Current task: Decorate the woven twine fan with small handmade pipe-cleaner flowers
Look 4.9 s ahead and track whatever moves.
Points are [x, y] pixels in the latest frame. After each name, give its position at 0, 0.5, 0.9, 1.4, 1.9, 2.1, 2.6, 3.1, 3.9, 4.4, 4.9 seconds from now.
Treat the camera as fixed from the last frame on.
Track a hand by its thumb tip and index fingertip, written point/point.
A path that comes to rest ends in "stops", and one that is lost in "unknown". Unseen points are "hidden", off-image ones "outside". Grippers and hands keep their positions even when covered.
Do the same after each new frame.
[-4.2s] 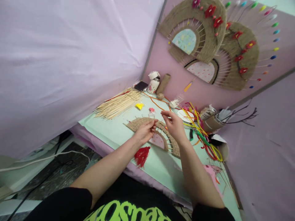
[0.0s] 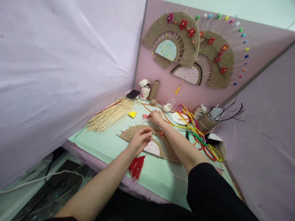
small pink clay petal: [152, 131] [152, 131] [151, 130] [151, 131] [147, 131] [147, 132] [146, 129] hidden hidden hidden hidden
left hand: [153, 133]/[151, 130] [151, 132]/[151, 129] [151, 132]/[151, 130] [150, 131]/[151, 130] [146, 127]/[147, 131] [147, 134]/[148, 130] [144, 129]/[148, 124] [134, 123]/[148, 120] [131, 122]/[147, 120] [129, 123]/[142, 120] [128, 122]/[144, 119]
right hand: [150, 116]/[148, 118] [151, 114]/[149, 115] [147, 115]/[147, 117] [150, 115]/[148, 115] [153, 114]/[150, 114] [155, 113]/[151, 113] [159, 136]/[156, 132] [140, 148]/[141, 133] [141, 145]/[143, 132] [136, 156]/[136, 137] [135, 158]/[135, 138]

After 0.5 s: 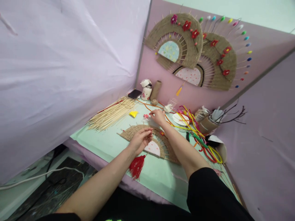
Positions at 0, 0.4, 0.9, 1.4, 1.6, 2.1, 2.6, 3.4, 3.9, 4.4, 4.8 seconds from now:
small pink clay petal: [153, 130] [152, 130] [152, 130] [148, 131] [148, 131] [147, 128] hidden hidden hidden hidden hidden
left hand: [151, 131]/[152, 129] [152, 131]/[152, 129] [151, 131]/[152, 129] [147, 127]/[148, 131] [147, 133]/[149, 129] [145, 129]/[149, 124] [135, 122]/[149, 120] [132, 121]/[148, 120] [130, 122]/[143, 120] stops
right hand: [152, 114]/[150, 115] [148, 115]/[147, 117] [151, 115]/[148, 115] [154, 114]/[151, 114] [156, 113]/[152, 113] [160, 136]/[157, 131] [141, 147]/[142, 132] [142, 145]/[144, 131] [137, 155]/[137, 137] stops

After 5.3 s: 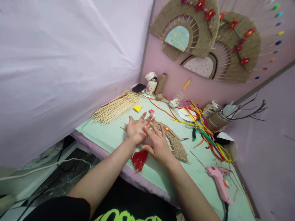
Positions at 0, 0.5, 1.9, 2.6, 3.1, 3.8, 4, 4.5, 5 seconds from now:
small pink clay petal: hidden hidden [158, 127] [159, 121] [158, 121] [157, 122] [157, 122] [156, 121] [159, 121]
left hand: [132, 114]/[147, 112] [135, 114]/[152, 114] [147, 118]/[159, 123] [168, 146]/[169, 147] stops
right hand: [139, 145]/[141, 126] [139, 148]/[140, 128] [161, 127]/[158, 125] [158, 120]/[157, 121] [158, 120]/[157, 121] [156, 122]/[158, 120] [156, 122]/[158, 121] [156, 121]/[158, 123] [159, 118]/[158, 123]

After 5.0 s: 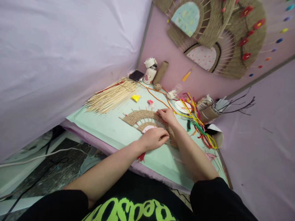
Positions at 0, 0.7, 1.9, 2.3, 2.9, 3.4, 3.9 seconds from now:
left hand: [168, 137]/[168, 139] [168, 137]/[168, 140] [167, 131]/[168, 132] [150, 107]/[151, 107] [152, 99]/[153, 104] [149, 99]/[147, 104] [143, 102]/[145, 97]
right hand: [158, 110]/[157, 115] [159, 115]/[157, 107] [163, 105]/[160, 103] [153, 100]/[150, 98] [151, 102]/[149, 104] [155, 103]/[153, 101] [151, 104]/[147, 103]

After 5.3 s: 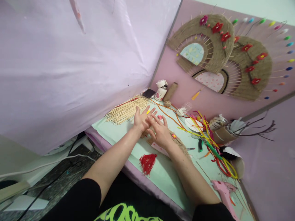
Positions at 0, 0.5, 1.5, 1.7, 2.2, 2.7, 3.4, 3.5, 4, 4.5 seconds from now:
left hand: [138, 105]/[150, 105] [138, 105]/[151, 106] [140, 105]/[153, 106] [143, 106]/[156, 108] [144, 104]/[154, 107] [144, 104]/[153, 107] [151, 108]/[156, 110] [150, 108]/[156, 110] [150, 108]/[156, 110] [160, 119]/[162, 117]
right hand: [147, 129]/[146, 116] [148, 128]/[149, 114] [156, 122]/[153, 115] [157, 121]/[156, 115] [171, 125]/[170, 121] [169, 128]/[165, 124] [166, 126]/[163, 123] [166, 126]/[163, 123] [165, 127]/[162, 123] [175, 128]/[168, 121]

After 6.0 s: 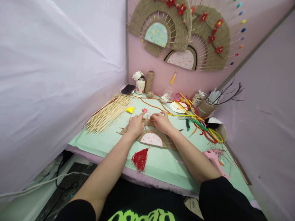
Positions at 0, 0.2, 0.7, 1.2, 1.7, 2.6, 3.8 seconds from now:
pink clay in clear plastic bag: [145, 111] [145, 111] [145, 111] [148, 108] [152, 104] [150, 109] [151, 107]
left hand: [141, 122]/[145, 113] [141, 122]/[145, 113] [142, 114]/[142, 108] [152, 110]/[150, 110] [151, 100]/[151, 100] [148, 107]/[147, 107] [157, 111]/[151, 104]
right hand: [156, 120]/[150, 120] [155, 121]/[150, 122] [165, 110]/[160, 106] [170, 105]/[165, 102] [163, 104]/[161, 103] [160, 110]/[155, 111] [163, 110]/[159, 101]

